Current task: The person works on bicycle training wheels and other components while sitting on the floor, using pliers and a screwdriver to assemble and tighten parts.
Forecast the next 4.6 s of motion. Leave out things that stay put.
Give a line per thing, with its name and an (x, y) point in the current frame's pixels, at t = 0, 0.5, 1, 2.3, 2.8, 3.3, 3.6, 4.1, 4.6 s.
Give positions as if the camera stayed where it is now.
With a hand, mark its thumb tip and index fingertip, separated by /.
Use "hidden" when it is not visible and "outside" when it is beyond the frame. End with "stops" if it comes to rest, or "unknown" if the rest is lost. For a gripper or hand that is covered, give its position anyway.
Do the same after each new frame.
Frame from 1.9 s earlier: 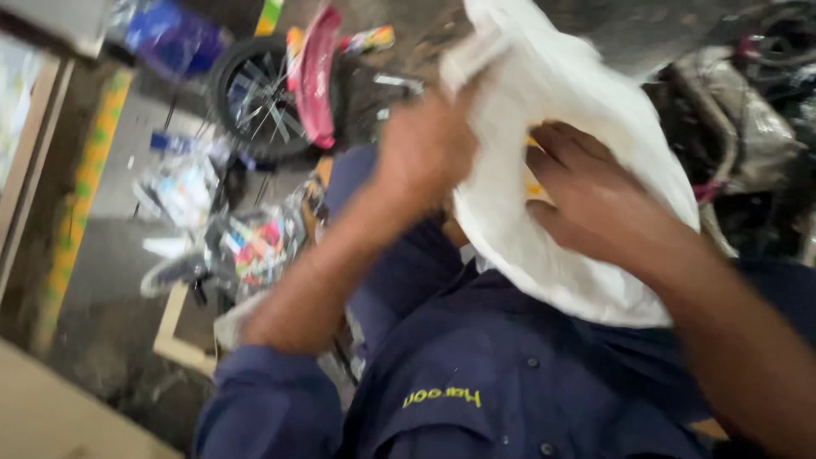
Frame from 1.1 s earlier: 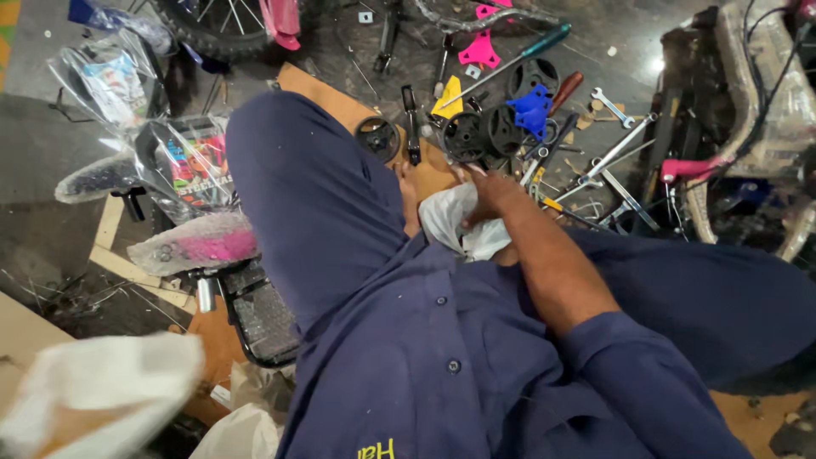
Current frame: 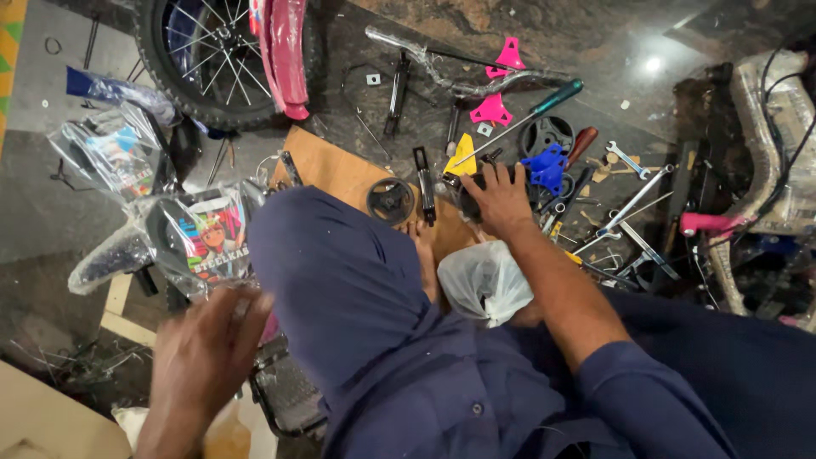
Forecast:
black plastic training wheel: (389, 200) (389, 200) (389, 200) (389, 200) (389, 200) (389, 194) (431, 173) (440, 135) (440, 135)
black plastic training wheel: (520, 186) (548, 186) (547, 190) (558, 187) stops
black plastic training wheel: (479, 195) (513, 201) hidden hidden (453, 105) (453, 105) (453, 105) hidden hidden
small square metal washer plate: (372, 79) hidden hidden (365, 84) (382, 119) (412, 100) (412, 100) (412, 100) hidden
left hand: (268, 313)/(258, 304) (446, 49)/(426, 30) (436, 31)/(417, 27) (374, 99)/(370, 86) (377, 112)/(378, 103) (382, 191)/(369, 180) (395, 179)/(387, 173) (406, 188)/(395, 188) (405, 102)/(405, 94)
right hand: (471, 213)/(464, 173) (519, 218)/(501, 179) (487, 221)/(486, 188) (469, 218)/(485, 210) (467, 180)/(456, 179) (453, 215)/(451, 206) (486, 164)/(486, 158) (465, 180)/(465, 176) (471, 188)/(472, 186)

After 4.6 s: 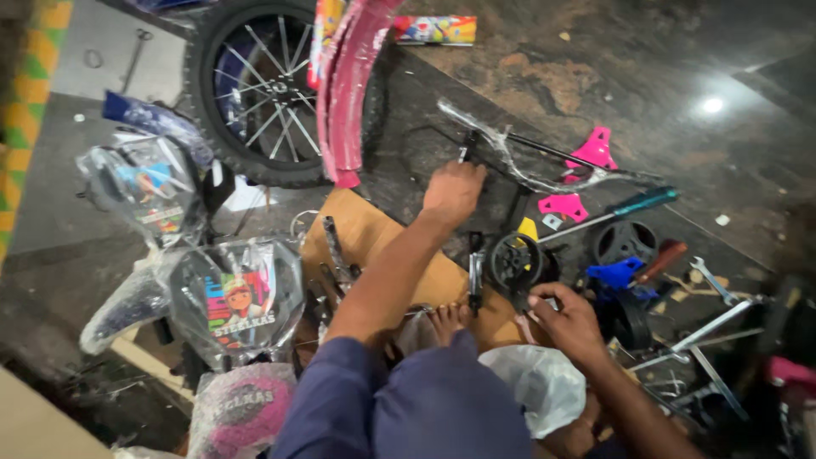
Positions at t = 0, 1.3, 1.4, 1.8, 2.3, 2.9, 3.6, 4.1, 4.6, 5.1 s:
black plastic training wheel: (514, 260) (514, 260) (514, 260) (519, 255) (560, 238) (594, 257) stops
small clear packet of nuts and washers: hidden hidden hidden hidden (493, 245) (565, 306) (602, 417) (612, 417) (613, 411) (612, 400)
small square metal washer plate: hidden (446, 274) (421, 279) (413, 274) (403, 268) (403, 268) hidden hidden hidden hidden
small square metal washer plate: (552, 222) (447, 279) (441, 279) (418, 279) (394, 278) hidden hidden hidden hidden hidden
left hand: (477, 185)/(478, 176) (457, 248)/(460, 261) (427, 256)/(428, 262) (411, 261)/(398, 253) (485, 258)/(487, 231) (564, 305)/(556, 292) (615, 410)/(609, 417) (619, 423)/(622, 412) (621, 415)/(629, 400) (610, 413)/(607, 398)
right hand: (532, 301)/(533, 296) (506, 281)/(521, 261) (526, 285)/(538, 271) (537, 284)/(545, 270) (565, 280)/(557, 267) (581, 340)/(588, 304) outside/(623, 454) (626, 448)/(616, 430) (619, 443)/(609, 436) (603, 429)/(593, 427)

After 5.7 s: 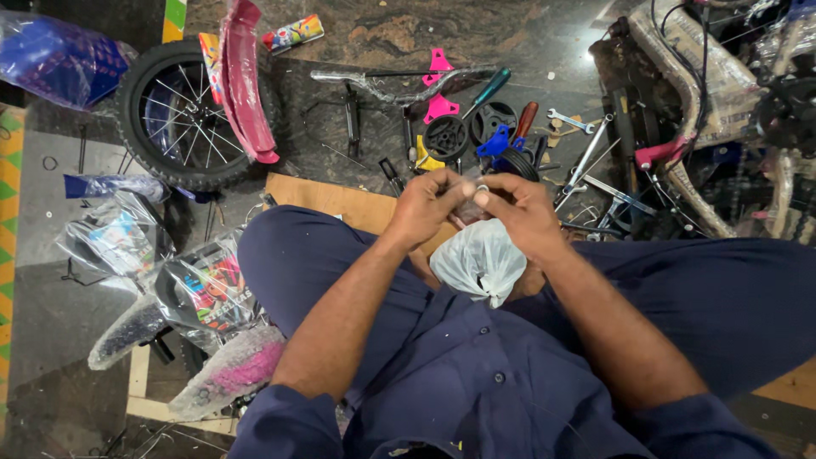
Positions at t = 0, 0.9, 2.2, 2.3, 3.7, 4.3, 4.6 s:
black slotted metal training wheel bracket: (391, 176) (391, 176) (391, 176) (391, 176) (410, 135) (401, 132) (425, 137)
small clear packet of nuts and washers: (473, 194) (417, 184) (405, 161) (403, 163) hidden hidden hidden
left hand: (469, 189)/(470, 192) (398, 196)/(393, 185) (409, 174)/(400, 144) (403, 168)/(396, 136) (430, 123)/(420, 100) (416, 111)/(406, 99) (440, 127)/(430, 103)
right hand: (482, 197)/(479, 181) (527, 167)/(524, 164) (560, 157)/(563, 160) (551, 186)/(552, 180) (538, 117)/(544, 114) (563, 138)/(566, 137) (532, 95)/(535, 92)

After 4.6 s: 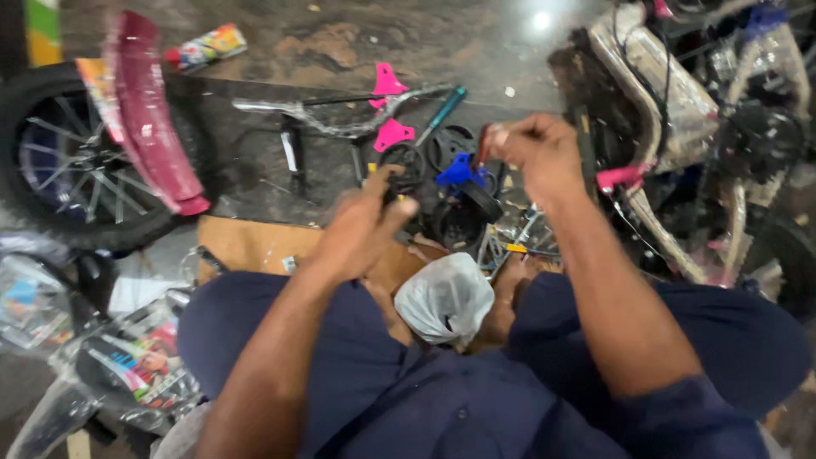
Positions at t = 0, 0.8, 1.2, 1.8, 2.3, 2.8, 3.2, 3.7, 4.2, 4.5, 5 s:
black plastic training wheel: (479, 201) (479, 201) (479, 201) (473, 202) (447, 197) (448, 245) (452, 282) (405, 188) (399, 197) (385, 208) (396, 209)
black slotted metal training wheel bracket: (386, 198) (380, 259) (372, 247) (380, 244) (398, 240) (393, 274) (383, 273) (370, 271) (317, 264) (283, 260) (290, 264)
left hand: (402, 201)/(389, 167) (417, 236)/(420, 193) (410, 222)/(405, 177) (411, 221)/(397, 174) (408, 224)/(401, 173) (421, 263)/(435, 211) (450, 315)/(457, 260) (408, 217)/(412, 196) (385, 207)/(367, 163) (385, 225)/(365, 160) (383, 204)/(372, 164)
right hand: (505, 142)/(509, 139) (421, 220)/(419, 195) (458, 213)/(476, 163) (487, 208)/(496, 199) (443, 237)/(465, 216) (440, 308)/(472, 235) (422, 326)/(437, 252) (546, 156)/(550, 147) (540, 178)/(535, 164) (537, 174)/(539, 162) (466, 156)/(464, 147)

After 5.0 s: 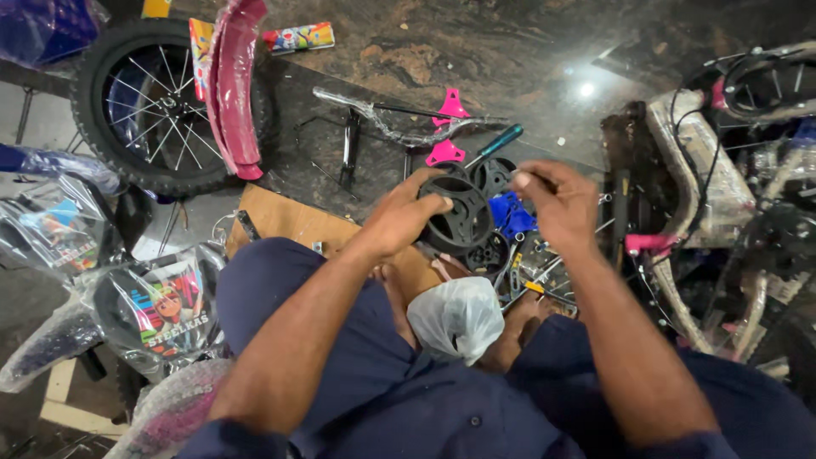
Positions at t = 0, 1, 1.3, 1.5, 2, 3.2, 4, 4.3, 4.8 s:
black plastic training wheel: (454, 213) (471, 231) (452, 229) (453, 230) (459, 226) (458, 224) (463, 223) (464, 219) (476, 223)
black slotted metal training wheel bracket: (354, 235) (364, 245) (354, 241) (358, 238) (369, 231) (361, 223) (367, 218) (367, 214) (377, 217)
left hand: (446, 204)/(441, 168) (464, 230)/(474, 196) (447, 231)/(455, 187) (448, 231)/(454, 189) (457, 226)/(458, 186) (453, 230)/(460, 180) (457, 239)/(466, 179) (457, 236)/(464, 177) (467, 243)/(480, 177)
right hand: (523, 184)/(522, 176) (521, 216)/(523, 204) (602, 193)/(600, 185) (577, 216)/(574, 210) (566, 220)/(573, 215) (554, 210)/(564, 208) (562, 215)/(561, 210) (560, 218)/(564, 208) (550, 188)/(541, 179)

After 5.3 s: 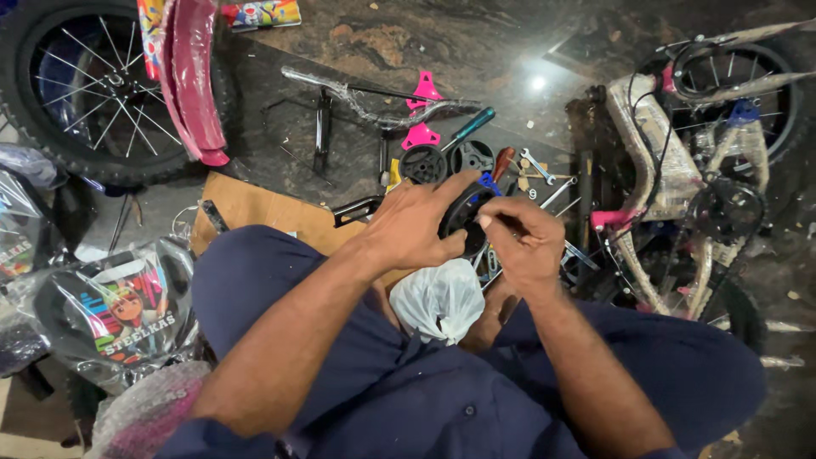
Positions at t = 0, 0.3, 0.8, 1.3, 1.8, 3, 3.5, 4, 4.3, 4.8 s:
black plastic training wheel: (467, 219) (467, 219) (466, 218) (454, 203) (449, 186) (435, 179) (414, 172) stops
black slotted metal training wheel bracket: (360, 210) (361, 210) (361, 215) (351, 201) (344, 215) hidden (320, 214) (326, 227) (327, 224) (325, 221)
pliers with pale pink handles: hidden hidden hidden (423, 254) (423, 254) (423, 254) (406, 239) (413, 231) (426, 237) (414, 273)
left hand: (459, 236)/(472, 169) (459, 237)/(473, 170) (463, 225)/(469, 159) (448, 184)/(449, 147) (419, 156)/(436, 127) (433, 179)/(430, 163) (414, 175)/(405, 150) (416, 171)/(407, 157) (417, 174)/(408, 158) (417, 173)/(405, 146)
right hand: (484, 221)/(486, 210) (482, 220)/(482, 210) (492, 226)/(491, 194) (475, 226)/(487, 188) (453, 241)/(482, 207) (487, 216)/(499, 205) (412, 249)/(413, 247) (411, 239)/(425, 232) (416, 244)/(430, 248) (411, 294)/(425, 289)

